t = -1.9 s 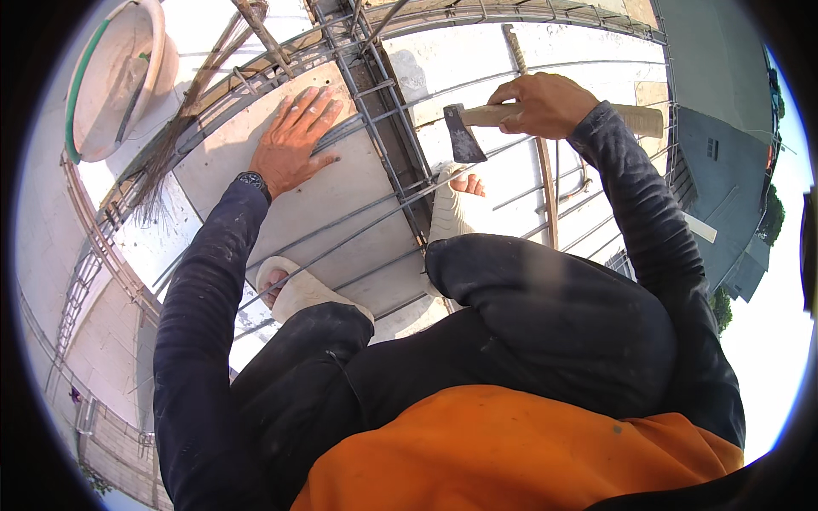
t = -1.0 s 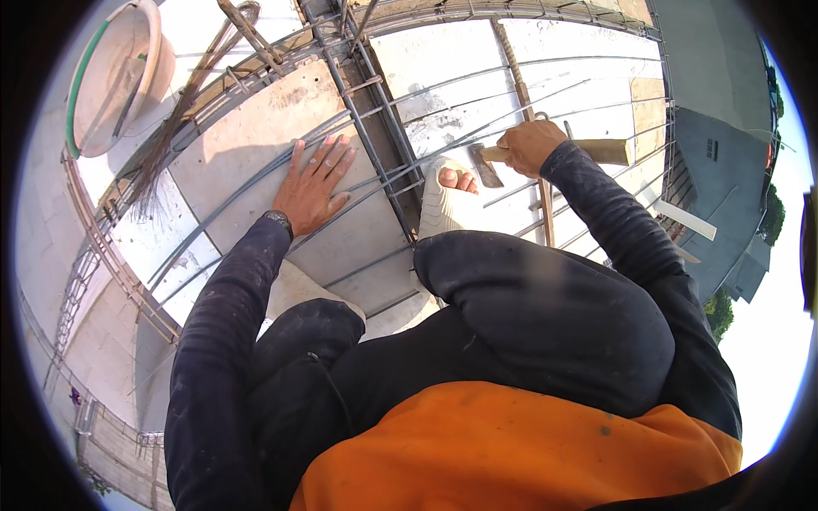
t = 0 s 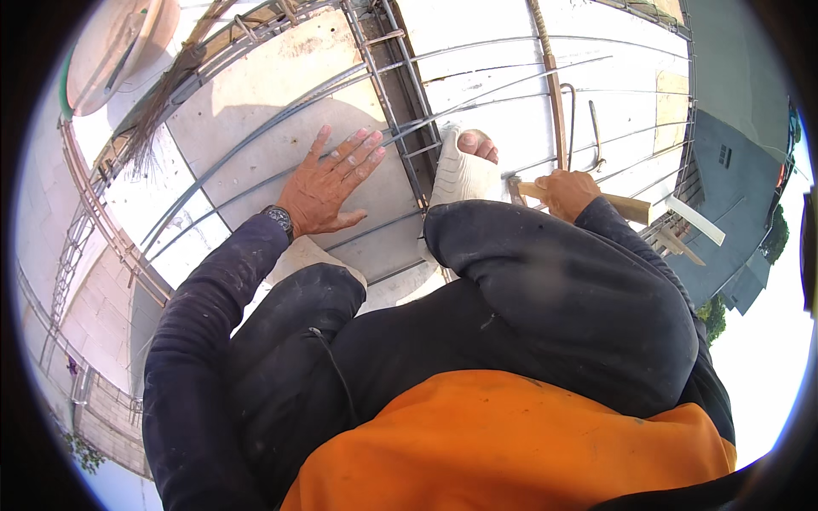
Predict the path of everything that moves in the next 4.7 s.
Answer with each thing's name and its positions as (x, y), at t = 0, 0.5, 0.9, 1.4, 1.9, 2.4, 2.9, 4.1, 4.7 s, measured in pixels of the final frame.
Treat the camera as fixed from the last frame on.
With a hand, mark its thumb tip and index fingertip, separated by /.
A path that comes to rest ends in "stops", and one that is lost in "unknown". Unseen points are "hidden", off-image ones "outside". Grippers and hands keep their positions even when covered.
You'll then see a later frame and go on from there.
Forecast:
hatchet with wooden handle: (573, 199) (570, 207) (574, 191) (602, 84) (549, 31) (524, 36) (375, 111) (411, 91) (586, 144)
long straight steel rebar: (387, 142) (387, 142) (387, 142) (387, 142) (387, 142) (387, 142) (387, 142) (387, 142) (363, 156)
left hand: (365, 217)/(383, 153) (383, 226)/(403, 173) (377, 225)/(397, 188) (249, 147)/(253, 129) (249, 149)/(251, 138) (240, 160)/(240, 143) (196, 197)/(190, 193) (222, 223)/(204, 209) (232, 261)/(222, 272)
right hand: (550, 200)/(548, 199) (539, 206)/(538, 196) (548, 195)/(544, 188) (527, 73)/(522, 67) (492, 50)/(501, 49) (499, 52)/(496, 44) (405, 106)/(396, 90) (425, 123)/(439, 90) (565, 135)/(572, 139)

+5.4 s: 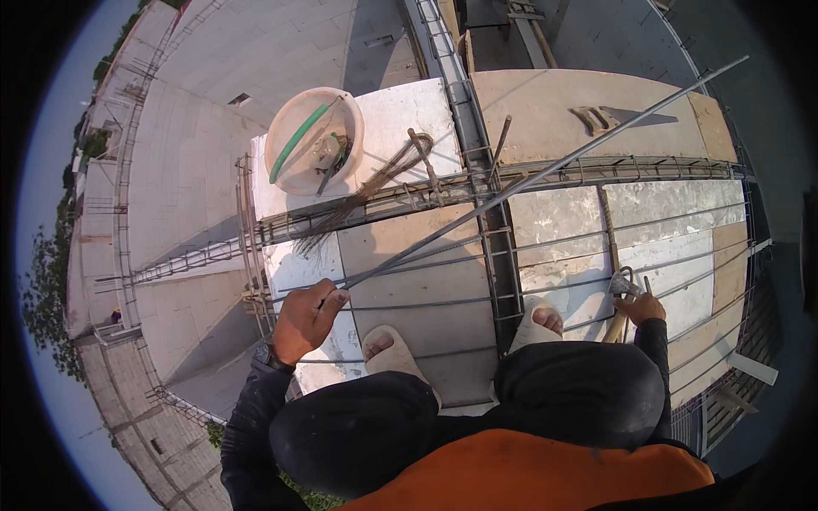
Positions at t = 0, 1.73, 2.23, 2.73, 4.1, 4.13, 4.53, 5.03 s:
long straight steel rebar: (476, 212) hidden hidden outside (668, 85) (666, 83) (351, 3) (332, 77)
pale plastic bucket with green handle: (316, 143) (255, 318) (343, 434) (342, 426) hidden hidden hidden hidden
bundle of rusty tie wire: (367, 192) (367, 192) (367, 192) (367, 192) (393, 292) (400, 293) stops
left hand: (344, 293)/(333, 301) (200, 362)/(203, 378) (332, 461)/(335, 468) (345, 442)/(349, 445) (379, 303)/(374, 288) (389, 305)/(384, 287) (273, 163)/(231, 123) (174, 261)/(174, 255)
right hand: (617, 295)/(636, 299) (751, 124)/(746, 129) (640, 49)/(638, 55) (643, 71)/(649, 83) (700, 155)/(713, 181) (697, 151)/(711, 176) (512, 7)/(532, 18) (436, 45)/(446, 33)

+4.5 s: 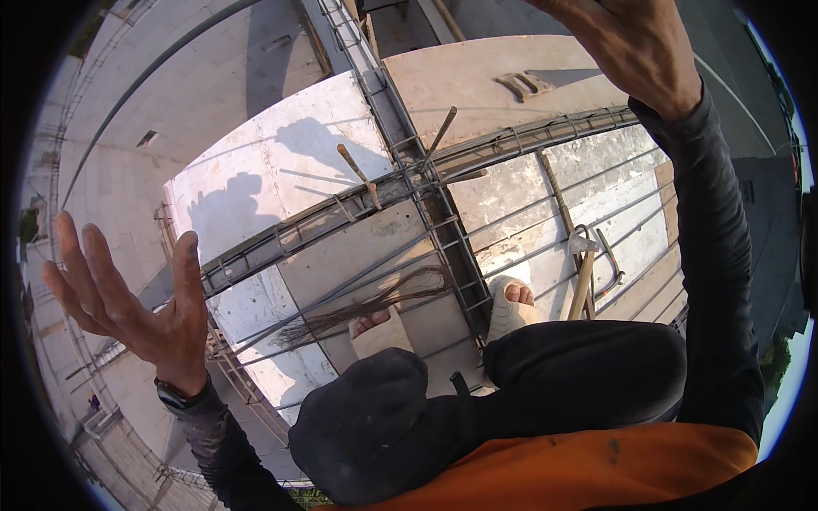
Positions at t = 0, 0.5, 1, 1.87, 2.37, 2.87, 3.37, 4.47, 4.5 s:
long straight steel rebar: (243, 5) (218, 101) (241, 164) (270, 217) (268, 214) (266, 208) (285, 189) (282, 188) (304, 181)
left hand: (184, 234)/(117, 211) (125, 357)/(122, 350) (147, 375)/(150, 391) (149, 348)/(141, 353) (131, 331)/(122, 326) (132, 328)/(127, 316) (158, 284)/(145, 283) (170, 272)/(162, 271) (170, 269)/(162, 268)
right hand: outside (348, 33)/(357, 18) (304, 95)/(310, 83) (333, 167)/(335, 166) (332, 167)/(335, 168) (338, 161)/(341, 162) (362, 155)/(364, 149) (356, 136)/(356, 128) (354, 133)/(354, 125)

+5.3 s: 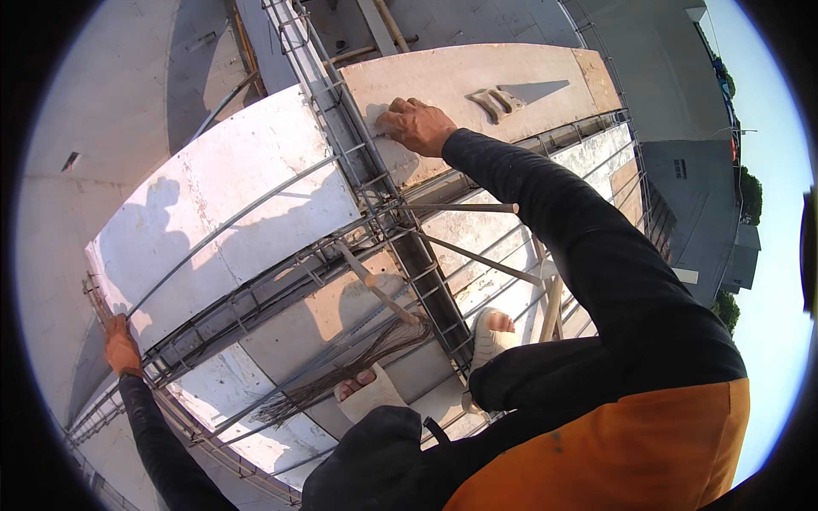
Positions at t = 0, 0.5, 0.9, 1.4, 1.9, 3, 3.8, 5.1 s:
long straight steel rebar: (262, 201) (292, 175) (304, 160) (299, 163) (302, 161) (365, 163) (406, 155) (332, 186)
hand saw: (514, 97) (531, 94) (556, 96) (592, 221) (566, 248) stops
left hand: (124, 323)/(120, 318) (136, 295)/(133, 290) (168, 262)/(170, 249) (177, 256)/(180, 242) (162, 262)/(163, 254) (175, 274)/(172, 268) (206, 267)/(205, 262) (213, 263)/(212, 258)
right hand: (390, 135)/(382, 122) (480, 105)/(489, 98) (522, 118)/(534, 107) (565, 237)/(574, 224) (405, 115)/(398, 99) (486, 123)/(485, 116) (498, 123)/(495, 116) (475, 125)/(473, 120)

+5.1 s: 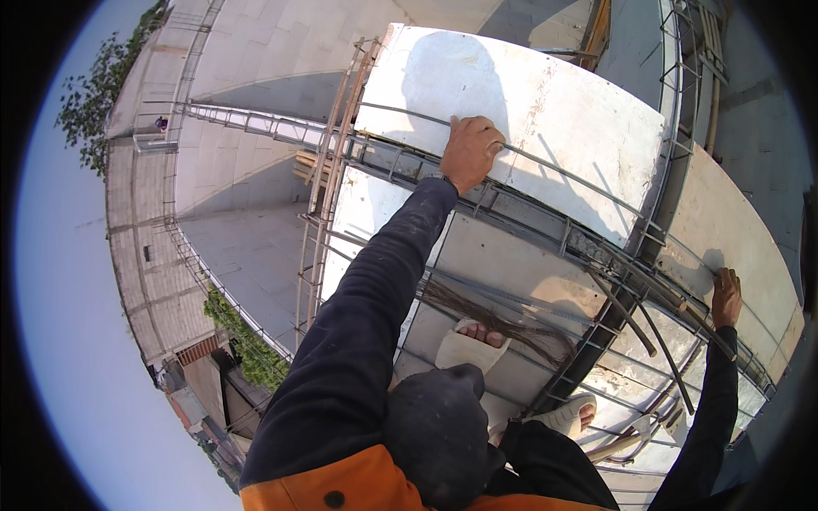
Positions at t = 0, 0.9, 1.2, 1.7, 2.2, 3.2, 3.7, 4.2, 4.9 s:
long straight steel rebar: (620, 204) (637, 212) (632, 205) (638, 210) (633, 197) stops
bundle of rusty tie wire: (492, 319) (492, 319) (492, 319) (492, 319) (492, 319) (475, 310) (528, 353) (578, 364) (545, 381)
bunch of short bent steel rebars: (454, 281) (454, 281) (454, 281) (454, 281) (454, 281) (454, 281) (454, 281) (443, 262) (456, 259)
left hand: (498, 146)/(500, 143) (474, 132)/(477, 127) (467, 132)/(469, 126) (475, 134)/(478, 130) (368, 148)/(369, 134) (376, 246)/(371, 237) (381, 251)/(375, 241) (319, 225)/(308, 215) (302, 205)/(301, 206)
right hand: (718, 279)/(720, 275) (704, 265)/(706, 262) (704, 262)/(706, 259) (706, 265)/(708, 265) (723, 297)/(726, 287) (531, 353)/(544, 327) (599, 388)/(602, 372) (623, 410)/(629, 403) (604, 378)/(616, 354)

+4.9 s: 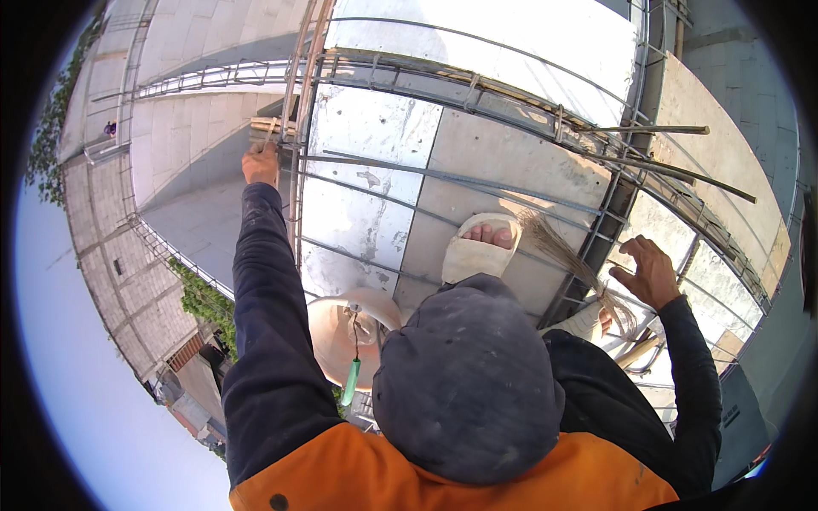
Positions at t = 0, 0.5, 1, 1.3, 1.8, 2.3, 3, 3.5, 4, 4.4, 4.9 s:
bunch of short bent steel rebars: (441, 175) (448, 177) (444, 181) (440, 174) (443, 159) (441, 173) (444, 181) (454, 197) (466, 173) (440, 149) (445, 139)
left hand: (272, 142)/(269, 145) (280, 170)/(279, 172) (271, 181)/(267, 181) (285, 174)/(280, 173) (286, 175)/(288, 169) (290, 169)/(287, 175) (327, 150)/(333, 159) (314, 138)/(317, 147) (310, 129)/(316, 132) (334, 135)/(339, 143) (340, 116)/(345, 123)
right hand: (618, 276)/(624, 250) (599, 222)/(598, 210) (586, 220)/(588, 210) (589, 218)/(595, 204) (600, 192)/(606, 181) (588, 228)/(606, 229) (598, 242)/(616, 248) (567, 260)/(577, 259) (591, 254)/(597, 261) (562, 216)/(575, 225) (571, 191)/(579, 187)

